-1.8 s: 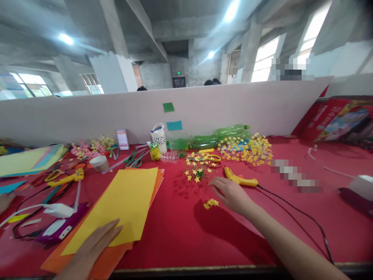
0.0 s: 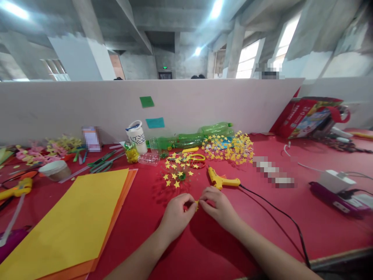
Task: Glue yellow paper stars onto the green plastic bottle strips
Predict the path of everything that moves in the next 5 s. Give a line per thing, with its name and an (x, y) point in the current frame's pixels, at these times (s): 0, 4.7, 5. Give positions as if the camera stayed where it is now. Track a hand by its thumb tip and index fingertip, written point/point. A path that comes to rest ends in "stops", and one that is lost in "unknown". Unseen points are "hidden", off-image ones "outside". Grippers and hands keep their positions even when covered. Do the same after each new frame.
yellow paper star: (197, 204) (179, 182) (190, 186)
left hand: (195, 204)/(197, 208) (181, 186)/(182, 186) (189, 187)/(189, 193)

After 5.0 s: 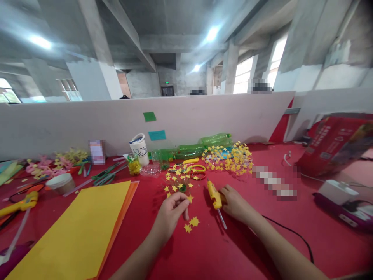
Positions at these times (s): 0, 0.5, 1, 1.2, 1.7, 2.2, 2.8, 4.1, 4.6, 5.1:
yellow paper star: (191, 198) (189, 206) (194, 197) (187, 192) (184, 200) (184, 198) stops
left hand: (189, 199)/(189, 206) (186, 209)/(187, 214) (182, 204)/(183, 204) (180, 205)/(183, 204) (181, 203)/(181, 205) (182, 200)/(181, 201) (183, 200)/(182, 201) (183, 199)/(182, 201) (182, 200)/(180, 202) (181, 200)/(180, 203)
right hand: (227, 201)/(220, 196) (195, 208)/(191, 209) (196, 198)/(194, 202) (192, 195)/(191, 197) (190, 199)/(189, 201) (189, 198)/(188, 199) (190, 198)/(188, 198) (187, 197)/(188, 197) (187, 201)/(184, 199) (187, 202)/(184, 199)

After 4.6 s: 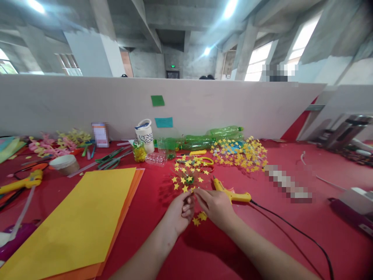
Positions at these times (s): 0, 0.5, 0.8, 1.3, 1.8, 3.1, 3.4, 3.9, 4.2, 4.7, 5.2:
yellow paper star: hidden hidden hidden hidden hidden hidden (203, 216) (206, 208) (206, 208) (205, 205) (206, 205)
left hand: (191, 193)/(189, 195) (190, 193)/(189, 196) (189, 192)/(188, 195) (189, 191)/(188, 194) (189, 192)/(187, 194) (197, 202)/(198, 201) (200, 206)/(201, 205) (207, 208)/(204, 207) stops
right hand: (197, 195)/(194, 193) (197, 196)/(194, 192) (200, 196)/(195, 191) (198, 198)/(192, 191) (199, 198)/(193, 189) (208, 217)/(209, 217) (210, 215)/(209, 215) (209, 211)/(210, 216) (210, 214)/(209, 217) (208, 206)/(209, 209) (210, 202)/(211, 205)

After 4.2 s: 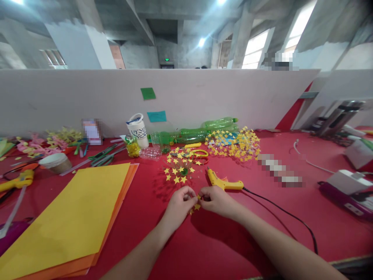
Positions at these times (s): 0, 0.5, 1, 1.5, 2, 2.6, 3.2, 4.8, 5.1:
yellow hot glue gun: (221, 183) (221, 183) (221, 183) (217, 183) (224, 166) (213, 187) (211, 188) stops
yellow paper star: (198, 198) (197, 194) (198, 194) (193, 189) (190, 184) (183, 179) stops
left hand: (198, 198)/(195, 199) (199, 196)/(196, 198) (198, 195)/(196, 199) (194, 191)/(192, 194) (190, 186)/(189, 189) (181, 180)/(182, 181) stops
right hand: (203, 202)/(202, 206) (200, 195)/(201, 198) (202, 191)/(203, 194) (225, 186)/(216, 179) (224, 176)/(222, 170) (208, 195)/(208, 192) (207, 195)/(209, 198) stops

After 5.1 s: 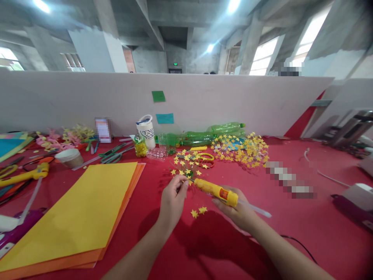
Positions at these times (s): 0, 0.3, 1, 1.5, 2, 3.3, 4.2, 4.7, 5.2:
yellow hot glue gun: (219, 193) (229, 182) (231, 187) stops
yellow paper star: (191, 182) (190, 182) (201, 191) (203, 196) (201, 181) (198, 179) stops
left hand: (188, 182)/(189, 183) (189, 183)/(190, 184) (201, 193)/(199, 197) (201, 197)/(203, 199) (194, 195)/(201, 186) (190, 200)/(200, 185) stops
right hand: (214, 199)/(216, 203) (223, 187)/(225, 187) (216, 190)/(211, 188) (209, 197)/(206, 200) (210, 182)/(208, 183) (202, 179)/(202, 180) (203, 185)/(197, 181) (201, 181)/(201, 181) (203, 181)/(200, 179)

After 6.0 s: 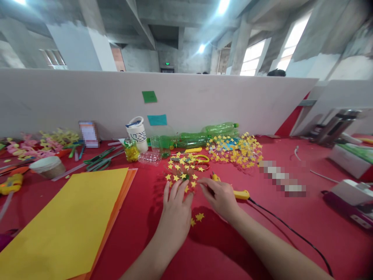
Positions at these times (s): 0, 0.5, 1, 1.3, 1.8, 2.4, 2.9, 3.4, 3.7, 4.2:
yellow paper star: hidden hidden (184, 188) (175, 187) stops
yellow paper star: (194, 184) (194, 184) (192, 187) (182, 187) stops
yellow paper star: (200, 217) (200, 217) (200, 217) (200, 217) (196, 218) hidden hidden (194, 201) (195, 201) (191, 201)
left hand: (185, 205)/(194, 194) (185, 200)/(192, 197) (165, 176)/(168, 172) (162, 181)/(165, 177) (189, 208)/(194, 208) (188, 204)/(190, 209) (190, 198)/(196, 206) (195, 201)/(196, 209) (193, 200)/(193, 205) (189, 201)/(189, 206)
right hand: (203, 186)/(198, 183) (207, 185)/(204, 183) (204, 188)/(203, 186) (202, 190)/(199, 188) (197, 222)/(197, 218) (198, 205)/(195, 205) (199, 210)/(192, 203) (198, 203)/(195, 202) (198, 206)/(190, 200) (197, 203)/(190, 198)

